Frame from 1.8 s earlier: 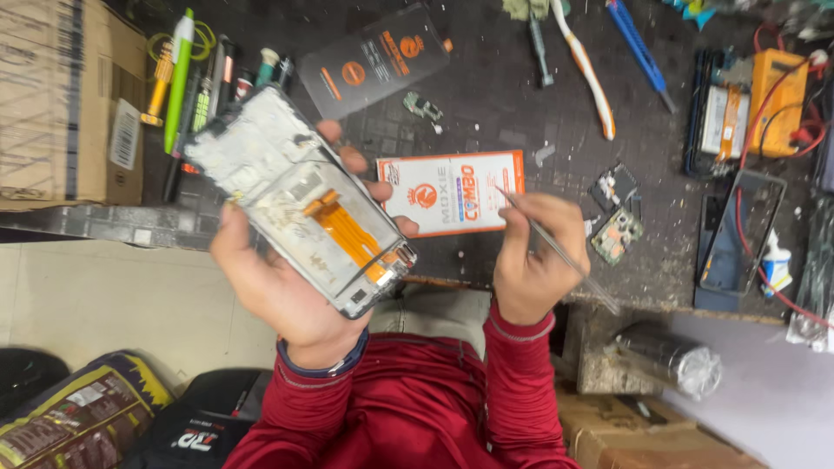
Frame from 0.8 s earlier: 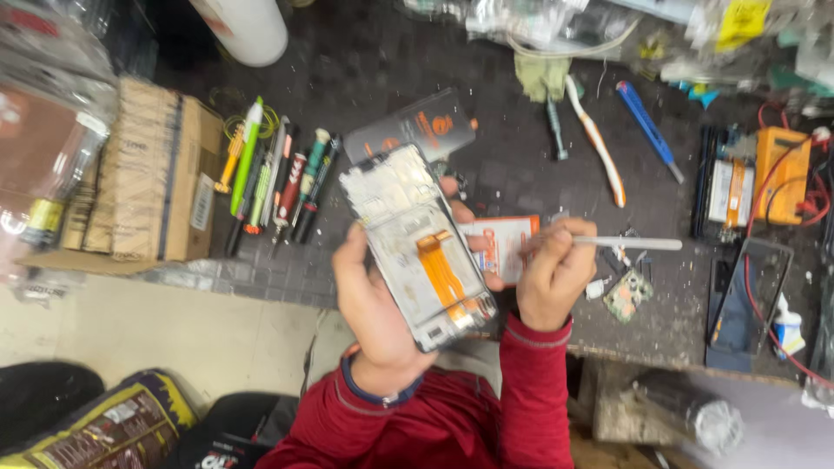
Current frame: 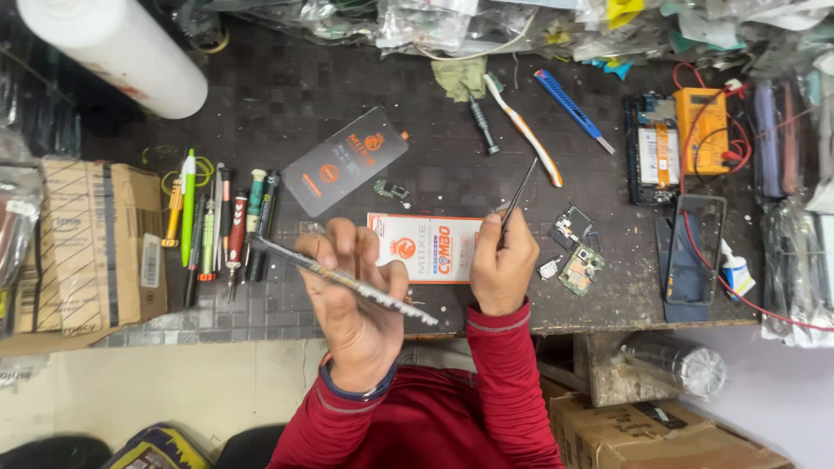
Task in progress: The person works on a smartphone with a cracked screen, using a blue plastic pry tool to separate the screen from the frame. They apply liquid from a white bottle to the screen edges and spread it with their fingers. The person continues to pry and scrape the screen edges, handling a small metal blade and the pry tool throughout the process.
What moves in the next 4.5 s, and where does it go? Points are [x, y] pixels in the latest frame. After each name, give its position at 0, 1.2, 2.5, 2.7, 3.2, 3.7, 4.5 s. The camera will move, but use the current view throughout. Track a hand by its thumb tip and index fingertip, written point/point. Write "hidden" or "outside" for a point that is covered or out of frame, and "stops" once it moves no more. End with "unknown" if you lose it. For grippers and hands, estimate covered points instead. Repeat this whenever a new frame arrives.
smartphone with cracked screen: [345, 280] [434, 275] [454, 239] [455, 235] [463, 236] [464, 236] [426, 268]
metal tweezers: [517, 195] [518, 176] stops
orange and white Moxie Combo box: [427, 249] [427, 249] [416, 230] [411, 232] [418, 237] [420, 242] [442, 255]
left hand: [339, 297]/[325, 256] [406, 274]/[421, 232] [416, 290]/[413, 240] [415, 286]/[412, 234] [407, 283]/[416, 238] [390, 282]/[413, 268] [433, 295]/[420, 228]
right hand: [497, 215]/[491, 225] [526, 223]/[527, 222] [463, 263]/[475, 238] [465, 263]/[477, 239] [471, 267]/[484, 244] [478, 262]/[484, 237] [450, 286]/[453, 253]

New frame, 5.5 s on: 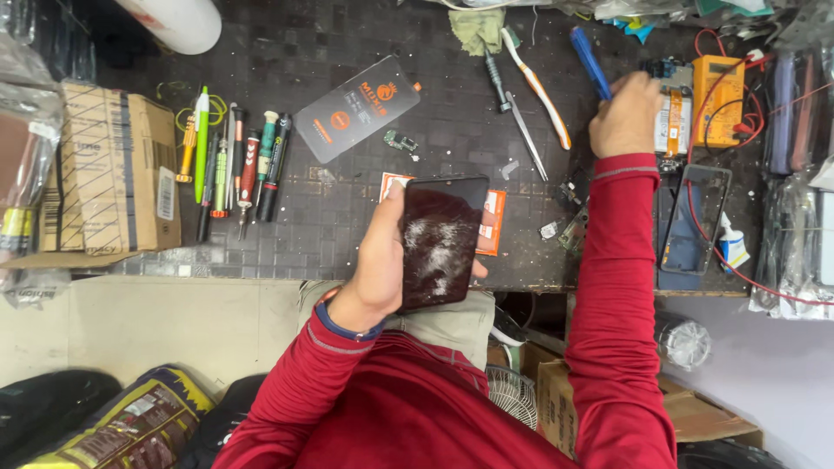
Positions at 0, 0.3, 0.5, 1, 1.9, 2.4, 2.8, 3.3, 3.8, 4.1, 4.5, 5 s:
smartphone with cracked screen: [440, 242] [450, 257] [451, 263] [465, 276] [463, 294] [458, 288] [457, 286] [458, 289] [452, 287] [450, 287] [447, 284] [461, 300]
blue plastic blade tool: [594, 68] [764, 116] [716, 214] [654, 248] [655, 307] [616, 338] [607, 343] [636, 272] [647, 292] [639, 249] [598, 277] [630, 278]
left hand: [396, 184]/[473, 199] [403, 193]/[485, 206] [403, 199]/[487, 216] [408, 211]/[501, 236] [399, 234]/[503, 258] [394, 248]/[482, 243] [406, 245]/[488, 247] [407, 244]/[489, 262] [402, 228]/[483, 250] [403, 227]/[484, 252] [397, 223]/[479, 252] [425, 239]/[500, 269]
right hand: [604, 90]/[622, 69] [685, 126]/[719, 107] [666, 198]/[656, 202] [558, 229]/[577, 231] [546, 247]/[560, 252] [525, 240]/[542, 241] [523, 237]/[527, 244] [533, 244]/[537, 242] [543, 252]/[553, 249] [527, 235]/[541, 229] [519, 238]/[519, 227] [527, 245]/[548, 242]

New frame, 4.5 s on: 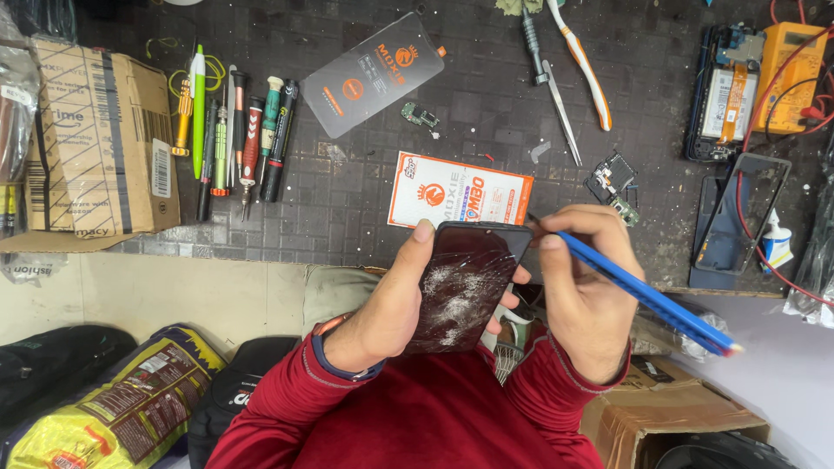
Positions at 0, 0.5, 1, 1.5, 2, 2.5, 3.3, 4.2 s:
smartphone with cracked screen: [468, 287] [483, 307] [477, 311] [479, 314] [478, 320] [472, 318] [465, 323] [469, 332]
blue plastic blade tool: [639, 289] [686, 305] [662, 301] [655, 305] [646, 345] [646, 341] [636, 336] [644, 347]
left hand: [415, 219]/[504, 250] [447, 239]/[528, 272] [442, 243]/[520, 262] [445, 253]/[517, 307] [444, 263]/[514, 308] [435, 267]/[507, 279] [429, 266]/[506, 267] [433, 277]/[509, 263]
right hand: [551, 238]/[553, 227] [566, 257]/[590, 252] [522, 257]/[543, 262] [520, 258]/[538, 261] [509, 258]/[529, 262] [509, 262]/[528, 263] [505, 269]/[522, 268] [508, 270]/[522, 271]

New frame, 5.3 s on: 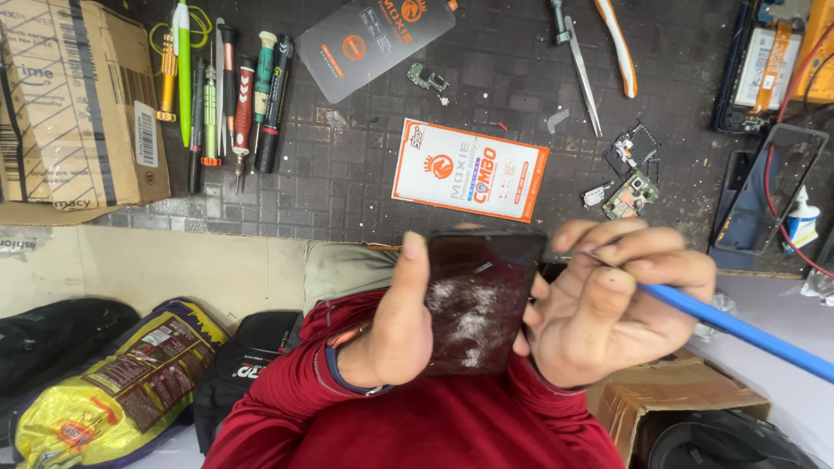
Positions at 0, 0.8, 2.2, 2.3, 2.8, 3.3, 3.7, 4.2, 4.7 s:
smartphone with cracked screen: [477, 304] [480, 301] [479, 304] [482, 305] [476, 295] [416, 183] [432, 186] [451, 206] [502, 227]
blue plastic blade tool: [736, 328] [649, 361] [589, 367] [595, 369] [626, 380] [585, 277] [576, 275] [499, 350] [527, 301]
orange and white Moxie Combo box: [469, 169] [469, 169] [469, 169] [469, 169] [469, 169] [469, 169] [469, 169] [504, 164] [447, 187]
left hand: [403, 227]/[529, 271] [403, 246]/[522, 246] [410, 264]/[478, 245] [413, 262]/[484, 247] [407, 236]/[508, 240] [340, 131]/[425, 109] [366, 135]/[438, 115] [416, 190]/[429, 144] [452, 273]/[442, 195]
right hand: [617, 275]/[635, 271] [584, 277]/[610, 265] [551, 246]/[568, 257] [552, 255]/[568, 267] [564, 284]/[586, 281] [536, 207]/[550, 209] [539, 209]/[550, 209] [491, 267]/[529, 238] [488, 282]/[541, 210]

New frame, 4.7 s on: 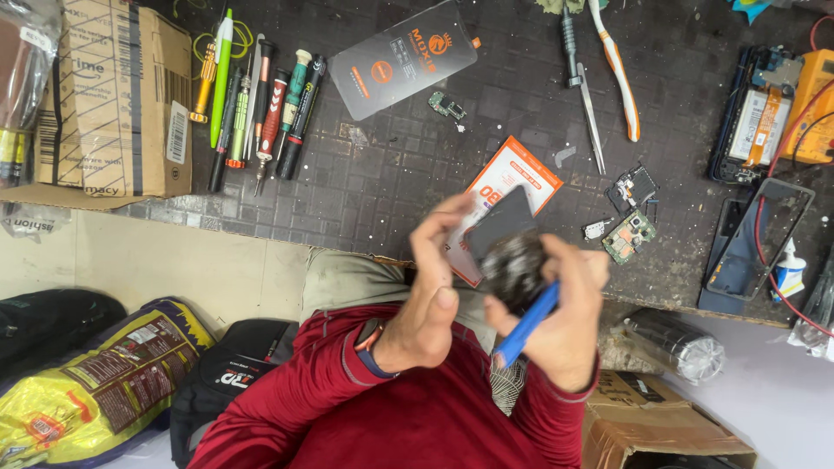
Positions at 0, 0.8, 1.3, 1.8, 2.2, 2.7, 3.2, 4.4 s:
smartphone with cracked screen: [508, 250] [483, 195] stops
blue plastic blade tool: [528, 323] [500, 233] [523, 195] [571, 74] stops
white plastic bottle: hidden hidden hidden hidden [523, 305] [511, 311] [602, 253] [642, 198]
white bottle cap: hidden hidden hidden hidden [513, 318] [456, 322] [386, 272] [386, 270]
left hand: [460, 289]/[455, 214] [397, 216]/[365, 131] unknown
right hand: [489, 303]/[545, 238] [506, 235]/[509, 161] [531, 188]/[544, 154] [555, 144]/[639, 80] [480, 334]/[543, 242] [479, 313]/[537, 285] [561, 250]/[612, 235] [614, 226]/[601, 198]

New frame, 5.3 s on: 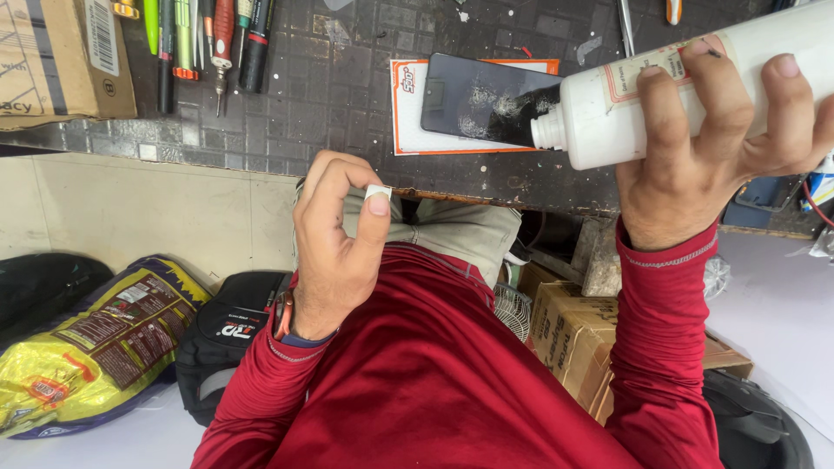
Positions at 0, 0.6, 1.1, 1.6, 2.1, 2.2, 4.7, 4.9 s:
white plastic bottle: [697, 91] [693, 89] [666, 118] [533, 185] [485, 254] [488, 301] hidden hidden
white bottle cap: [378, 193] [377, 189] [383, 172] [466, 188] [463, 275] hidden hidden hidden
left hand: [383, 191]/[374, 189] [381, 187]/[372, 183] [384, 176]/[389, 151] [492, 206]/[457, 154] [470, 346]/[461, 295] [474, 397]/[428, 355] unknown
right hand: [655, 126]/[653, 101] [653, 127]/[652, 102] [603, 141]/[718, 85] [493, 191]/[593, 148] [439, 296]/[488, 181] [428, 334]/[449, 202] [444, 193]/[486, 140] [449, 192]/[502, 143]

